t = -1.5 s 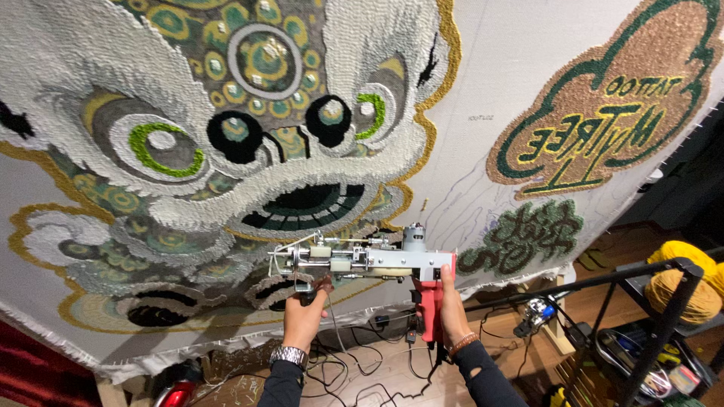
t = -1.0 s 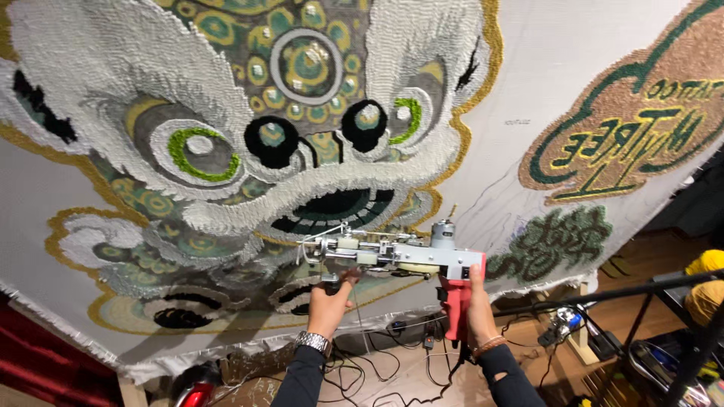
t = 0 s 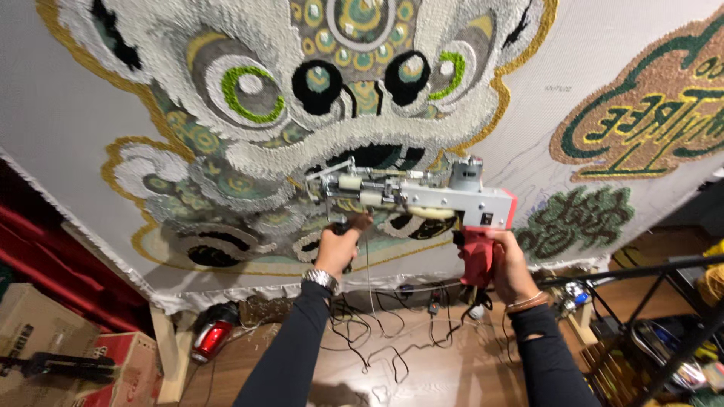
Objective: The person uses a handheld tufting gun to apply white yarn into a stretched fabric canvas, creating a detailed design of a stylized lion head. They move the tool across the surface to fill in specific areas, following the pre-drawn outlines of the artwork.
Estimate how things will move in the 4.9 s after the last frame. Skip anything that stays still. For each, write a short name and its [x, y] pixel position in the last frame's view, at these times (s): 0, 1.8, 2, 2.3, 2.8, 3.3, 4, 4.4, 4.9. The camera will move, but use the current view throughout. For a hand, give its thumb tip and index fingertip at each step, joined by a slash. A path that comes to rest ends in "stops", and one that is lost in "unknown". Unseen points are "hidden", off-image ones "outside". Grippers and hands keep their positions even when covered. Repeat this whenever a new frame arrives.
tufting gun with red handle: [430, 200] [456, 146] [448, 143] [457, 130] [483, 117] [531, 134] [529, 141] [555, 127] [568, 133]
strand of white yarn: [370, 277] outside [583, 200] [398, 175] [389, 185] [394, 213] [401, 225] [405, 218] [423, 216]
left hand: [360, 224]/[357, 239] [387, 154]/[392, 162] [383, 151]/[390, 157] [378, 139]/[386, 144] [392, 135]/[401, 139] [438, 133]/[441, 137] [435, 139]/[432, 147] [452, 128]/[447, 138] [459, 134]/[456, 145]
right hand: [494, 232]/[468, 230] outside [688, 165]/[689, 154] [537, 203]/[520, 180] [530, 138]/[488, 160] [580, 165]/[538, 182] [578, 171]/[533, 190] [615, 159]/[548, 183] [635, 168]/[560, 192]

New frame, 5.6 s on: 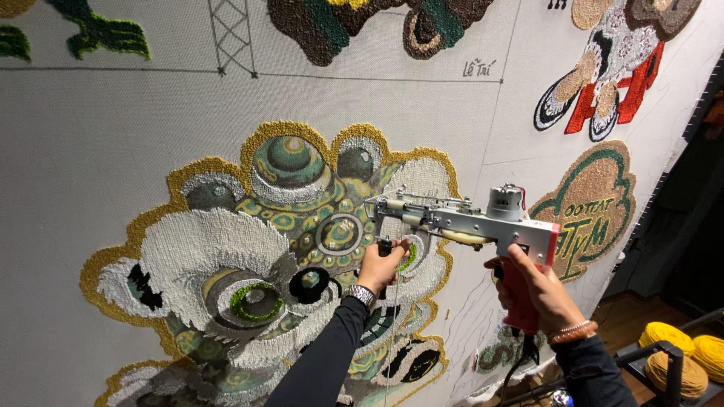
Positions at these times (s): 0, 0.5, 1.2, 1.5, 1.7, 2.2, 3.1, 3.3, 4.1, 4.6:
tufting gun with red handle: [475, 226] [474, 194] [467, 184] [450, 179] [440, 181] [444, 183] [436, 183] [436, 183] [439, 180] [448, 181]
strand of white yarn: [393, 328] [393, 285] [390, 280] [383, 280] stops
left hand: [401, 248]/[406, 250] [401, 213]/[399, 219] [398, 202]/[394, 207] [387, 200]/[383, 203] [382, 200]/[380, 202] [368, 200]/[362, 209] [347, 198]/[336, 194] [348, 197]/[336, 196] [352, 192]/[342, 193] [369, 195]/[361, 197]
right hand: [513, 250]/[496, 267] [507, 217]/[486, 237] [495, 206]/[479, 225] [468, 200]/[461, 217] [449, 202]/[444, 215] [449, 206]/[443, 225] [438, 221]/[439, 229] [439, 220]/[437, 229] [451, 199]/[444, 219] [466, 201]/[446, 223]

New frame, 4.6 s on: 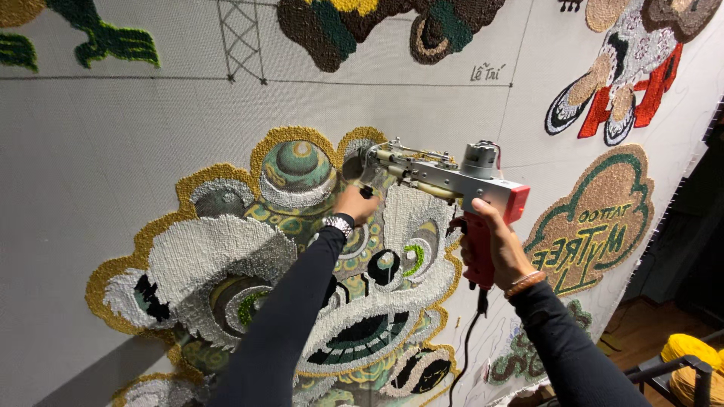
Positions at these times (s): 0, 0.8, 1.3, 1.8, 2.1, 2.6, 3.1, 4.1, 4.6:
tufting gun with red handle: [458, 184] [502, 192] [479, 195] [481, 194] [475, 192] [450, 182] [443, 180] [451, 181] [487, 189]
strand of white yarn: [391, 283] [403, 292] [398, 293] [399, 291] [396, 287] [387, 284] [384, 280] [385, 284] [403, 286]
left hand: [377, 199]/[369, 201] [427, 209]/[425, 210] [409, 218]/[407, 227] [408, 221]/[409, 223] [404, 215]/[401, 220] [380, 201]/[374, 214] [375, 197]/[370, 210] [385, 195]/[382, 200] [415, 206]/[415, 214]
right hand: [479, 204]/[457, 227] [552, 211]/[500, 234] [525, 213]/[478, 236] [525, 213]/[479, 235] [517, 208]/[473, 232] [472, 199]/[449, 223] [460, 197]/[447, 223] [473, 197]/[451, 220] [532, 207]/[483, 228]

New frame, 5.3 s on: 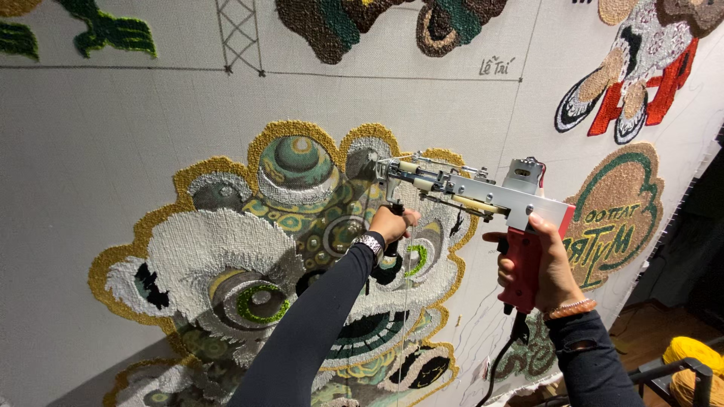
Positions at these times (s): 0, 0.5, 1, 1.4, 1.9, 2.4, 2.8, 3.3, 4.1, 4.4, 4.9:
tufting gun with red handle: [492, 196] [482, 193] [453, 185] [454, 182] [457, 183] [478, 189] [503, 195] [492, 198] [490, 195] [477, 190] [458, 189]
strand of white yarn: [404, 288] [400, 285] [389, 276] [388, 279] [390, 280] [396, 288] [417, 289] [408, 290] [404, 289] [400, 289] [392, 290]
left hand: [417, 215]/[416, 220] [414, 213]/[405, 219] [382, 196]/[370, 207] [382, 193]/[373, 207] [383, 191]/[372, 203] [411, 203]/[408, 197] [422, 213]/[422, 219] [421, 217]/[418, 221] [418, 218]/[413, 222] [409, 208]/[404, 212] [377, 203]/[369, 210]
right hand: [535, 216]/[485, 237] [516, 213]/[480, 235] [467, 206]/[448, 230] [472, 203]/[455, 221] [476, 203]/[460, 220] [515, 209]/[479, 231] [549, 217]/[494, 236] [536, 218]/[484, 238] [530, 215]/[486, 233] [507, 210]/[470, 230] [472, 208]/[448, 231]

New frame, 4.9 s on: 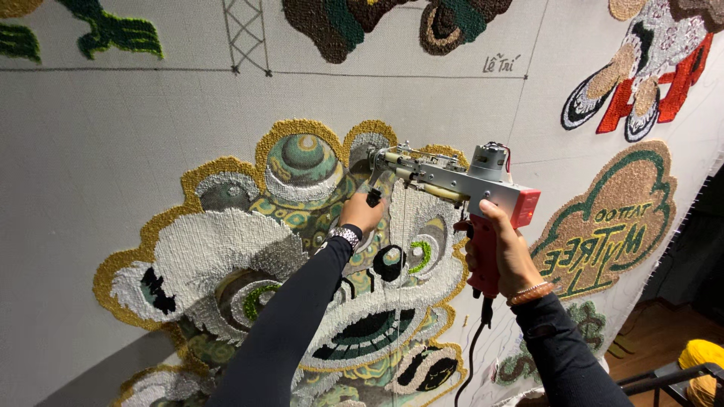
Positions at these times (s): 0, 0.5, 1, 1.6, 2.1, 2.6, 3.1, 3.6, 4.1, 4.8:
tufting gun with red handle: [468, 185] [466, 180] [472, 178] [499, 183] [519, 193] [509, 195] [491, 189] [469, 185] [467, 180] [472, 183]
strand of white yarn: [399, 288] [398, 287] [403, 283] [412, 285] [422, 291] [418, 287] [411, 287] [405, 281] [399, 276] [403, 275]
left hand: [384, 200]/[375, 207] [375, 196]/[367, 200] [381, 195]/[373, 198] [428, 199]/[421, 198] [437, 215]/[433, 218] [432, 214]/[429, 215] [419, 211]/[413, 213] [388, 195]/[376, 203] [387, 190]/[375, 200] [393, 191]/[385, 203]
right hand: [486, 205]/[460, 228] [484, 198]/[465, 224] [493, 199]/[473, 219] [541, 205]/[495, 229] [572, 217]/[513, 238] [557, 216]/[503, 240] [524, 210]/[494, 231] [486, 208]/[466, 232] [485, 200]/[461, 229] [494, 206]/[463, 232]

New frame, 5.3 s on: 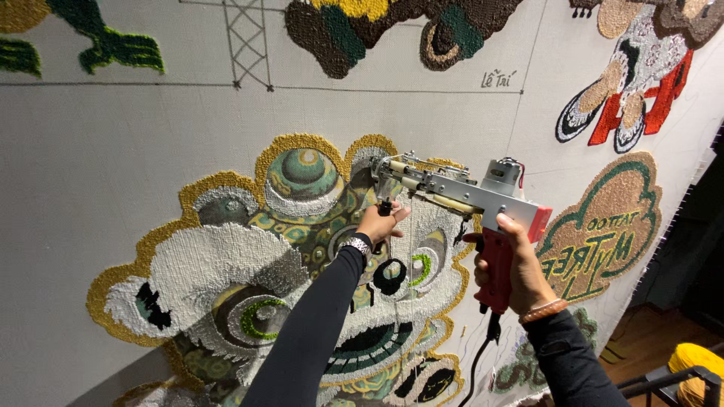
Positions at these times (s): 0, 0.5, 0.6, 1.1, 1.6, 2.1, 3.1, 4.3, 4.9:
tufting gun with red handle: [475, 198] [517, 206] [517, 206] [500, 208] [496, 205] [469, 199] [469, 196] [516, 199] [502, 205]
strand of white yarn: [403, 288] [426, 297] [426, 296] [416, 300] [413, 297] [406, 296] [402, 289] [424, 292] [416, 296]
left hand: [407, 208]/[400, 204] [436, 222]/[432, 224] [433, 224]/[431, 226] [425, 227]/[422, 229] [420, 233]/[416, 236] [398, 216]/[392, 222] [391, 204]/[385, 219] [434, 218]/[430, 220] [427, 227]/[422, 230]
right hand: [501, 217]/[468, 239] [566, 232]/[512, 251] [566, 231]/[510, 252] [548, 230]/[496, 251] [541, 225]/[491, 250] [493, 219]/[472, 237] [490, 216]/[470, 237] [568, 222]/[514, 245] [550, 225]/[498, 250]

